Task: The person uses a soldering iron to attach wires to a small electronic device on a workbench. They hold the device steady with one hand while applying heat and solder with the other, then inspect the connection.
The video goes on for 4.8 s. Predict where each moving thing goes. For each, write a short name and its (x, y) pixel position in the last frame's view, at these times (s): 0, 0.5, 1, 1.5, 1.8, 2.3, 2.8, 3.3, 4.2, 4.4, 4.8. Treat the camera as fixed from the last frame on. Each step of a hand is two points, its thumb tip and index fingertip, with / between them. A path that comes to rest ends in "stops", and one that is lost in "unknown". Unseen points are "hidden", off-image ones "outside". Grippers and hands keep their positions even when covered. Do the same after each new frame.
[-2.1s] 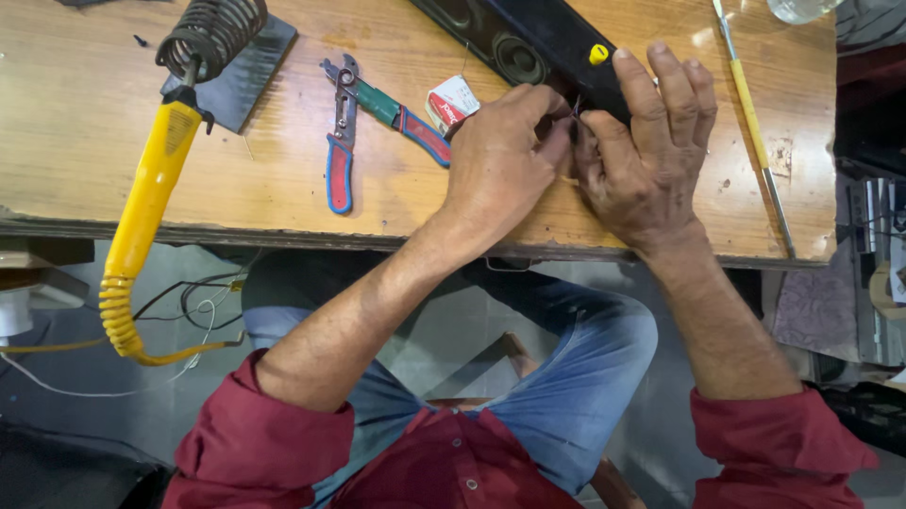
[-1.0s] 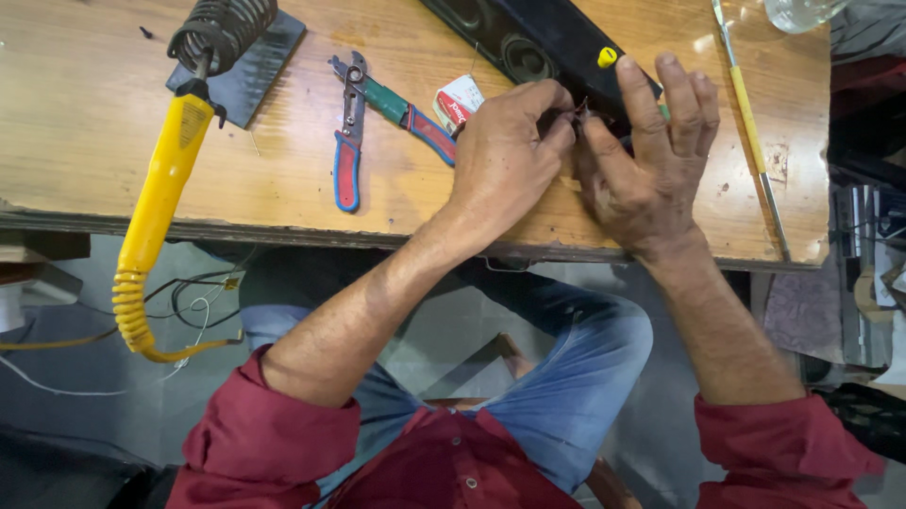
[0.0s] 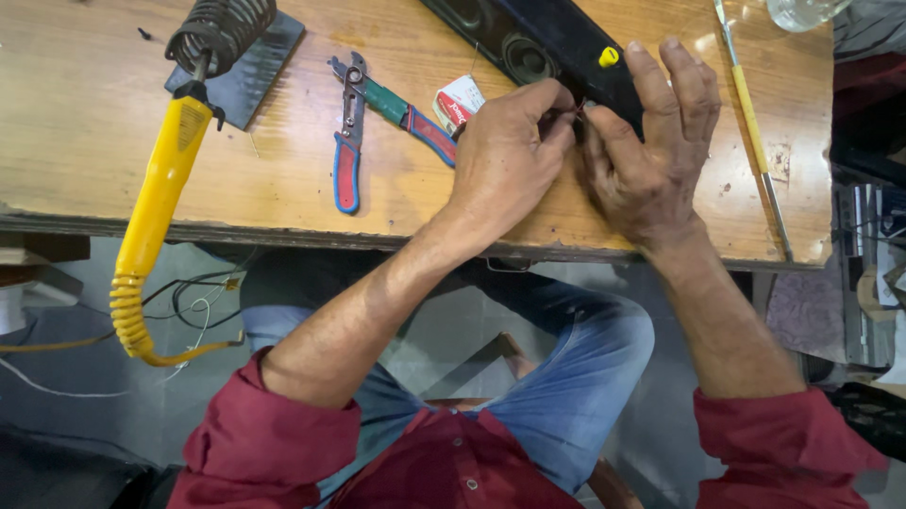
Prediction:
thin speaker wires: (580, 112) (577, 111) (574, 111) (573, 108) (572, 108) (562, 105) (560, 109) (560, 109) (568, 113) stops
left hand: (569, 119)/(564, 108) (563, 118)/(560, 107) (560, 121)/(559, 110) (563, 116)/(558, 114) (560, 115)/(555, 116) (560, 112)/(551, 118) (550, 115)/(544, 114) (550, 113)/(542, 117) (547, 110)/(549, 116) stops
right hand: (590, 121)/(598, 118) (586, 116)/(593, 117) (582, 129)/(588, 120) (580, 131)/(584, 121) (579, 124)/(584, 120) (574, 125)/(570, 111) (566, 125)/(564, 108) (574, 123)/(573, 112) (601, 159)/(604, 147) (584, 148)/(590, 139) (575, 125)/(588, 119)

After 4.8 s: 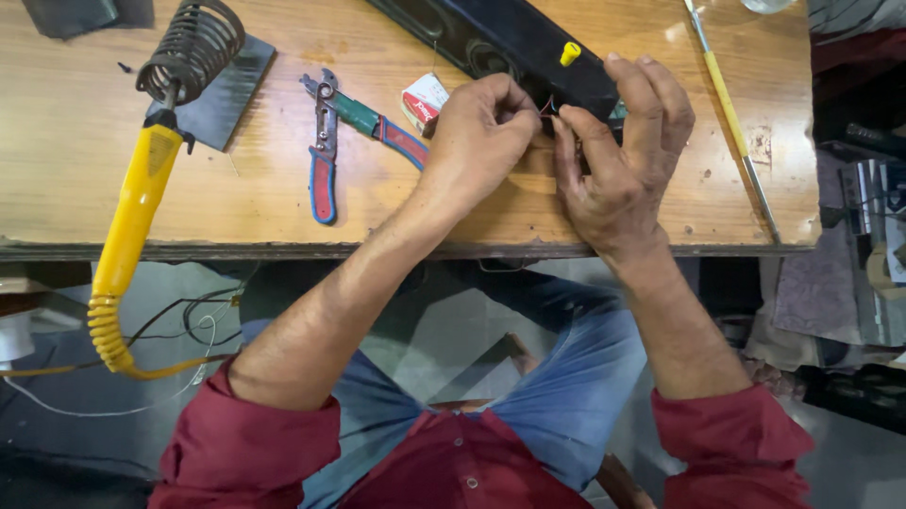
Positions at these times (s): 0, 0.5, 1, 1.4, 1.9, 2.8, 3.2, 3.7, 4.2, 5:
yellow soldering iron: (154, 160) (154, 160) (154, 160) (154, 160) (154, 160) (734, 257) (743, 257) (749, 237) (725, 206) (715, 193)
thin speaker wires: (549, 110) (551, 108) (551, 107) (558, 121) (557, 109) (557, 109) (531, 117) (537, 109) stops
left hand: (533, 112)/(534, 118) (530, 133)/(525, 133) (520, 127)/(535, 99) (531, 146)/(545, 129) outside (489, 192)/(484, 166) (531, 131)/(512, 117) (541, 109)/(531, 112) (543, 121)/(540, 125) (549, 126)/(547, 126)
right hand: (555, 122)/(567, 115) (564, 125)/(567, 111) (561, 123)/(567, 122) (571, 130)/(584, 128) (291, 245)/(277, 210) (831, 344)/(806, 295) (849, 333)/(815, 289) (864, 309)/(814, 281) (830, 259)/(815, 233) (819, 234)/(801, 214)

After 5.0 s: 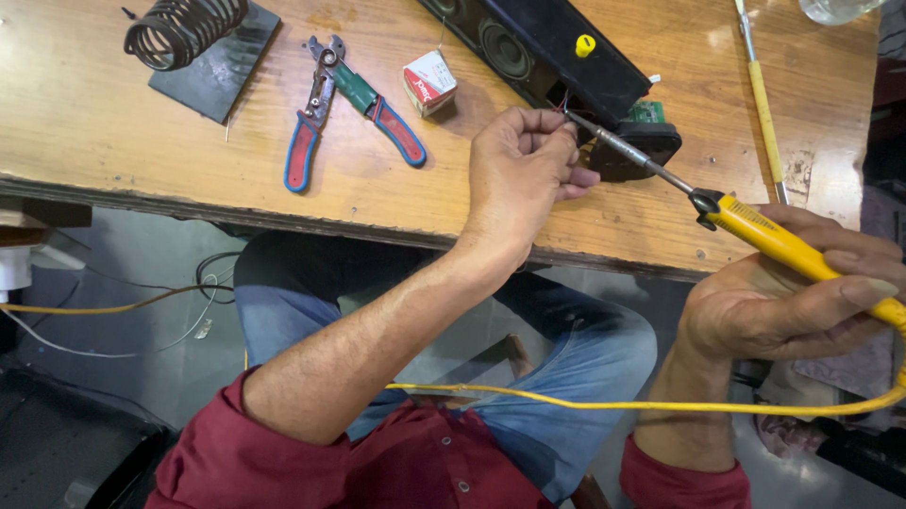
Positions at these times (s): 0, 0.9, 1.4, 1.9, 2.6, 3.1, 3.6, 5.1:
yellow soldering iron: (739, 221) (736, 222) (734, 221) (736, 223) (743, 228) (783, 269) (763, 292) (752, 296)
left hand: (571, 126)/(569, 127) (569, 129)/(568, 135) (568, 126)/(564, 128) (569, 129)/(564, 131) (568, 134)/(563, 135) (529, 136)/(528, 124) (541, 110)/(551, 97) (578, 123)/(579, 115)
right hand: (851, 281)/(835, 256) (857, 284)/(832, 257) (811, 279)/(847, 252) (852, 287)/(835, 257) (857, 297)/(838, 260) outside/(867, 326) (873, 383)/(847, 344) (845, 389)/(826, 350)

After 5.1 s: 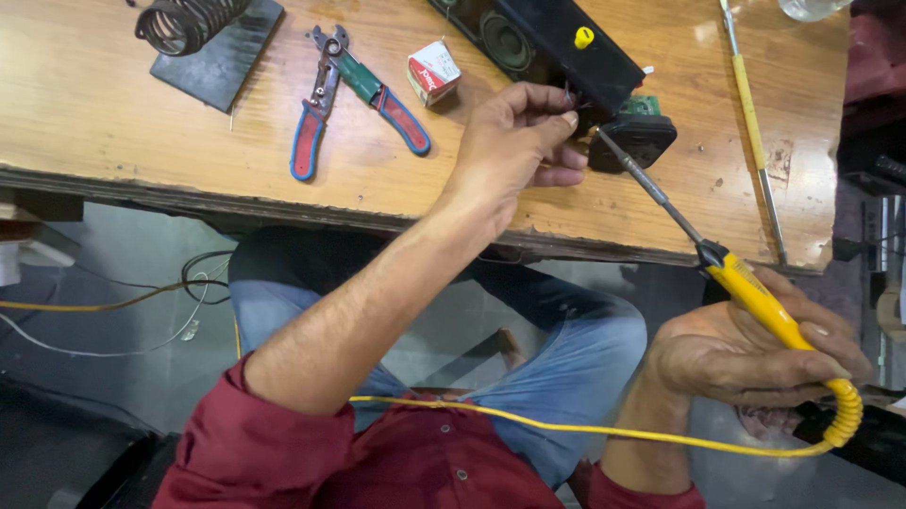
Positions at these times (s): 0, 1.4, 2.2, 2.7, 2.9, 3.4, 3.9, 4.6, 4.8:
yellow soldering iron: (736, 279) (646, 291) (618, 299) (576, 287) (574, 286) (577, 277) stops
small red and white solder wire box: (433, 73) (433, 73) (442, 102) (489, 117) (492, 112) stops
left hand: (570, 115)/(571, 108) (174, 145)/(169, 118) (453, 94)/(457, 66) (505, 117)/(511, 107) (513, 112)/(518, 103) stops
right hand: (823, 361)/(804, 327) (711, 341)/(683, 319) (639, 356)/(647, 317) (577, 332)/(596, 317) (574, 329)/(592, 316) stops

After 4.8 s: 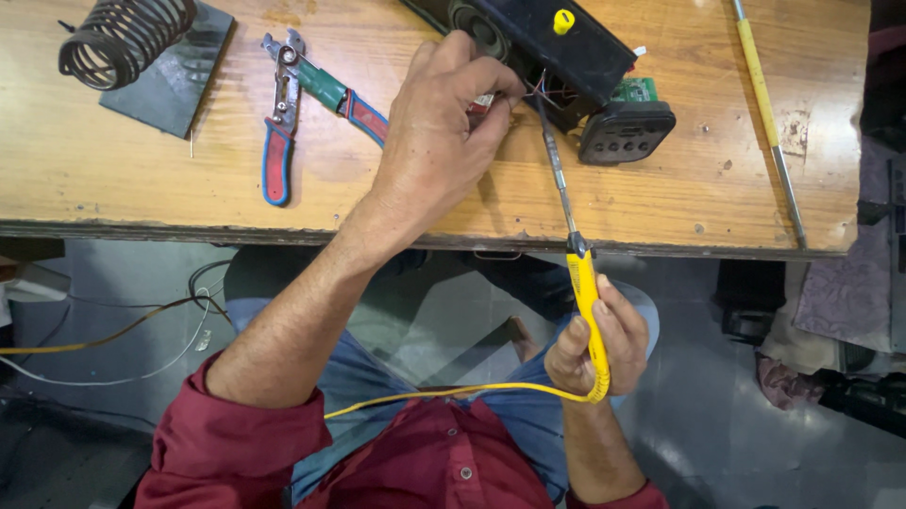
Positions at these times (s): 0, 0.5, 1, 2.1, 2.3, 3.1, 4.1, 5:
yellow soldering iron: (580, 271) (554, 274) (511, 276) (572, 292) (575, 283) (580, 279) stops
small red and white solder wire box: (480, 105) (456, 109) (416, 98) (456, 111) (467, 111) stops
left hand: (508, 100)/(512, 92) (486, 106)/(490, 95) (450, 97)/(449, 94) (491, 102)/(497, 90) (496, 106)/(503, 94) (503, 108)/(510, 96) (507, 109)/(510, 96) (498, 105)/(502, 94)
right hand: (582, 319)/(601, 304) (558, 319)/(572, 305) (516, 317)/(524, 304) (581, 339)/(598, 323) (585, 328)/(600, 315) (584, 325)/(602, 309) stops

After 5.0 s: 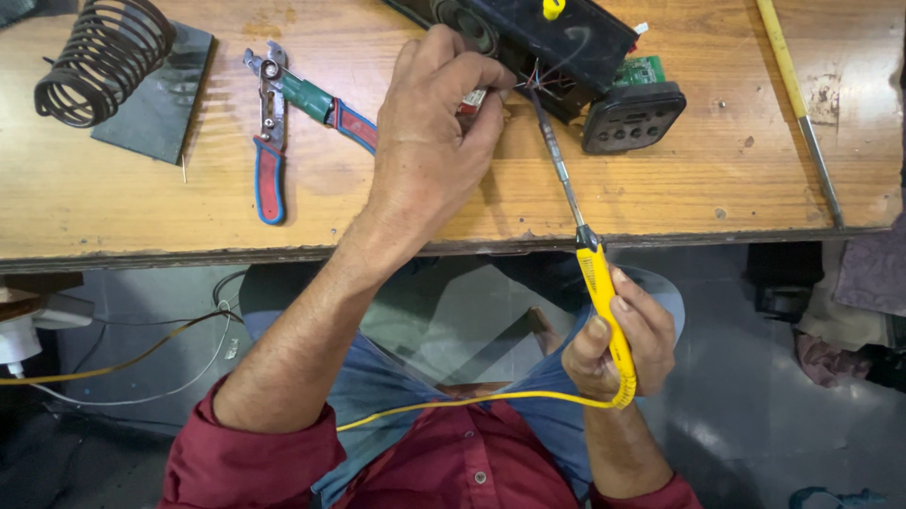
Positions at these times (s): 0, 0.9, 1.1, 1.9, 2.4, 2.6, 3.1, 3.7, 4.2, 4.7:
yellow soldering iron: (593, 267) (592, 269) (592, 268) (650, 303) (753, 298) (777, 293) (797, 287) (810, 245) (803, 217) (751, 155)
small red and white solder wire box: (471, 103) (468, 101) (463, 98) (447, 90) stops
thin speaker wires: (535, 81) (535, 81) (535, 81) (535, 81) (535, 81) (535, 81) (554, 86) (553, 96) (549, 92) (558, 93)
left hand: (498, 96)/(501, 84) (495, 97)/(501, 81) (488, 91)/(493, 77) (487, 96)/(464, 42) (538, 126)/(513, 87) (547, 100)/(531, 73) (561, 89)/(554, 73) (545, 90)/(546, 86) (552, 81)/(548, 76) (558, 80)/(558, 71)
right hand: (602, 318)/(618, 299) (600, 319)/(616, 300) (600, 319)/(616, 300) (666, 357)/(685, 337) (778, 367)/(795, 327) (801, 368)/(812, 322) (822, 361)/(824, 314) (841, 325)/(847, 277) (837, 305)/(843, 256) (766, 250)/(810, 198)

